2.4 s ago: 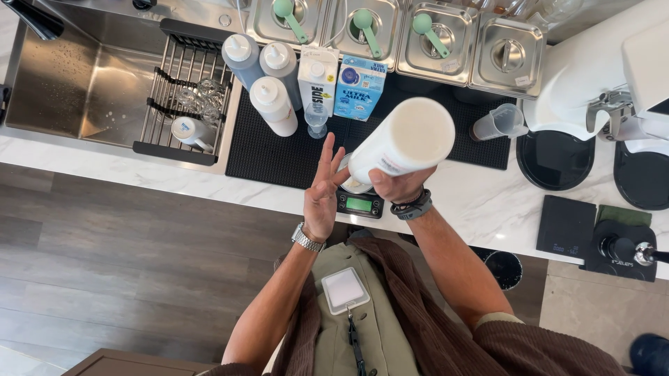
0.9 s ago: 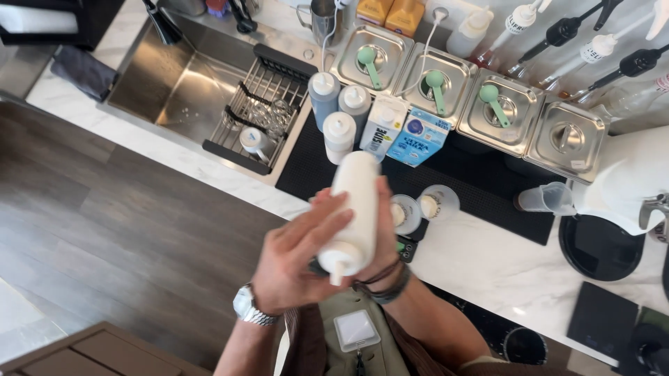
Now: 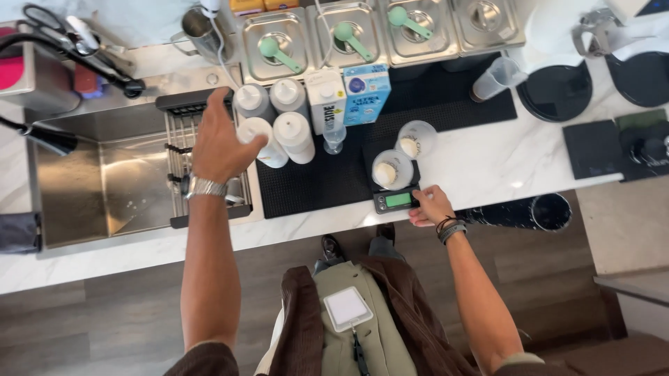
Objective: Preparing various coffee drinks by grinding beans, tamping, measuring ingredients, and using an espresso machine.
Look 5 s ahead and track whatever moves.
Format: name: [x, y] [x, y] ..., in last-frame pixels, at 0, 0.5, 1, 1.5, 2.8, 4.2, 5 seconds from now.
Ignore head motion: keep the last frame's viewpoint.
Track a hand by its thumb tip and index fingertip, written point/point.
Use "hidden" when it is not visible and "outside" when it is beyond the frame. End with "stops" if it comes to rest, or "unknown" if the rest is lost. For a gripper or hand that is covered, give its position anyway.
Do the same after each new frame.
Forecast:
translucent squeeze bottle of dark sauce: [290, 100] [292, 98] [414, 30] [564, 68] [480, 92] [490, 86] [514, 74]
left hand: [268, 136]/[232, 91] [308, 110]/[288, 81] [411, 49]/outside [499, 110]/[484, 88] [405, 130]/[414, 107] [411, 134]/[420, 108] [403, 152]/[408, 118]
right hand: [412, 193]/[419, 197] [451, 201]/[452, 206] [449, 103]/[402, 117] [589, 56]/[556, 56] [447, 124]/[495, 74] [458, 116]/[509, 71] [492, 104]/[521, 41]

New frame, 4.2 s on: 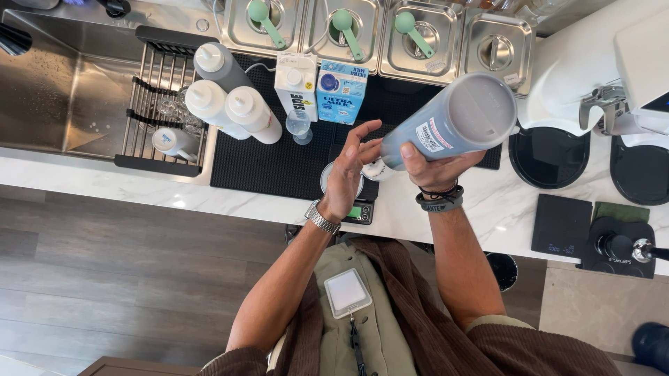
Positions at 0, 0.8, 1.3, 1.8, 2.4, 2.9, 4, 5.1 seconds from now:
translucent squeeze bottle of dark sauce: [447, 125] [457, 122] [376, 159] [387, 159] [380, 160] [381, 161] [177, 56] [258, 74]
left hand: [348, 149]/[377, 124] [313, 167]/[349, 131] [292, 192]/[320, 154] [291, 198]/[322, 154] [289, 199]/[320, 154] [291, 200]/[321, 155] [246, 96]/outside [272, 91]/[247, 50]
right hand: [407, 145]/[468, 116] [425, 147]/[477, 88] [364, 162]/[407, 100] [367, 165]/[408, 104] [355, 171]/[392, 109] [351, 178]/[385, 116] [286, 114]/[261, 114] [362, 216]/[369, 218]

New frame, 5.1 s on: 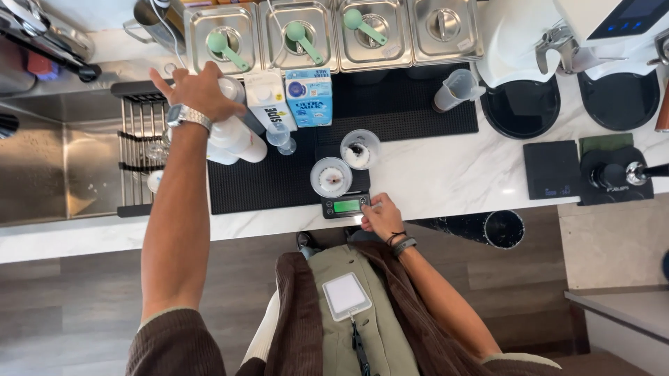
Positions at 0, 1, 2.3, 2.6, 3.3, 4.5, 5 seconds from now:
wooden-handled portafilter: hidden outside outside outside [589, 160] [590, 160] [605, 159]
left hand: [249, 110]/[218, 79] [415, 355]/[410, 357] outside/[651, 93] outside/[642, 110] [568, 174]/[545, 165] [574, 156]/[569, 150] [615, 138]/[592, 152]
right hand: [363, 206]/[370, 207] [532, 331]/[509, 319] outside outside [632, 169]/[612, 157] [571, 229]/[576, 233] [634, 106]/[636, 104]

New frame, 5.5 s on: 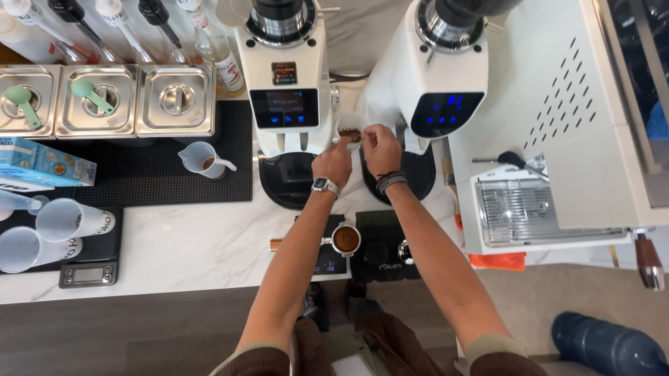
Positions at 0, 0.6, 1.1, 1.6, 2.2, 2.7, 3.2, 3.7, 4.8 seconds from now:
wooden-handled portafilter: [333, 240] [333, 240] [333, 240] [332, 239] [333, 238] [334, 239] [334, 239] [334, 239] [391, 299]
small metal spoon: hidden [359, 147] [384, 157] [378, 239] [366, 236] [378, 234] [379, 214] [366, 138] [367, 138]
left hand: [348, 152]/[350, 138] [349, 152]/[350, 149] [341, 156]/[340, 144] [289, 220]/[300, 218] [294, 237]/[306, 235] [292, 238]/[304, 237] [284, 240]/[301, 238] [300, 252]/[299, 242] [396, 338]/[371, 339]
right hand: [363, 133]/[366, 131] [366, 149]/[362, 144] [413, 162]/[404, 161] [397, 232]/[391, 234] [386, 227]/[380, 230] [406, 225]/[397, 228] [415, 204]/[404, 207] [375, 135]/[377, 132] [423, 237]/[390, 258]

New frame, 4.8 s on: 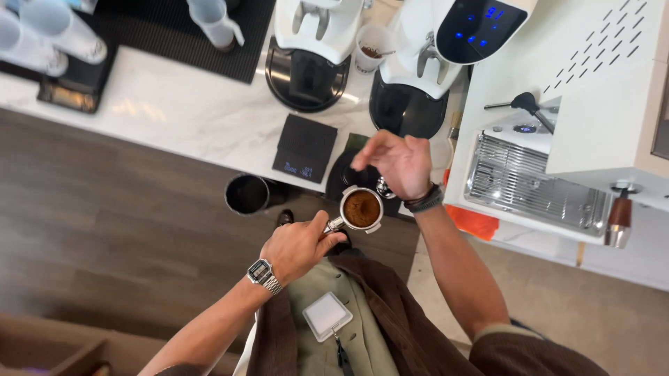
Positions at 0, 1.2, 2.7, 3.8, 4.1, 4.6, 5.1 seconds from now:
chrome tamper with black handle: [385, 188] hidden hidden [350, 201] [349, 202] [357, 206] [351, 196]
left hand: [341, 237]/[318, 234] [350, 232]/[334, 238] [350, 229]/[332, 232] [335, 241]/[336, 231] stops
right hand: [402, 144]/[362, 161] [361, 186]/[341, 167] [352, 193]/[340, 168] [353, 211]/[360, 194] [359, 211]/[347, 197] [367, 213]/[351, 210] [366, 216]/[346, 210]

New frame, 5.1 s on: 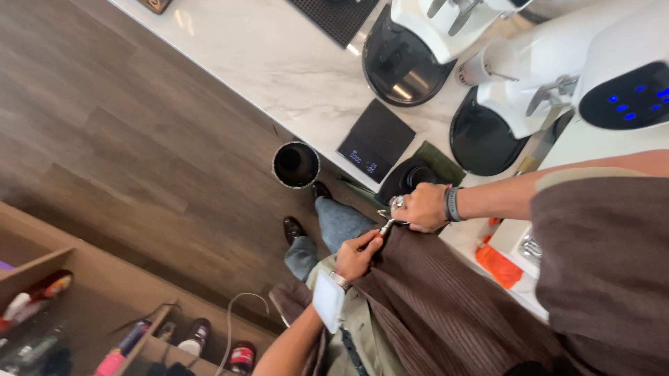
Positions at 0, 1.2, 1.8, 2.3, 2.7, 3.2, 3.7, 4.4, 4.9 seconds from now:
wooden-handled portafilter: [389, 221] [394, 217] [454, 281] [537, 341] [635, 294] [631, 277] [620, 294] [641, 323] outside
chrome tamper with black handle: [401, 206] [439, 199] [440, 208] stops
left hand: [383, 243]/[380, 234] [382, 238]/[370, 239] [407, 312]/[393, 314] [516, 356]/[493, 348] [631, 341]/[602, 293] [541, 279]/[559, 269] [602, 294]/[599, 284] [588, 281]/[598, 261] [592, 292]/[625, 285]
right hand: [409, 231]/[390, 218] [431, 202]/[441, 191] outside/[466, 318] [531, 358]/[521, 330] [571, 286]/[564, 276] [639, 275]/[621, 262] [630, 290]/[612, 279] [659, 316]/[627, 325] outside

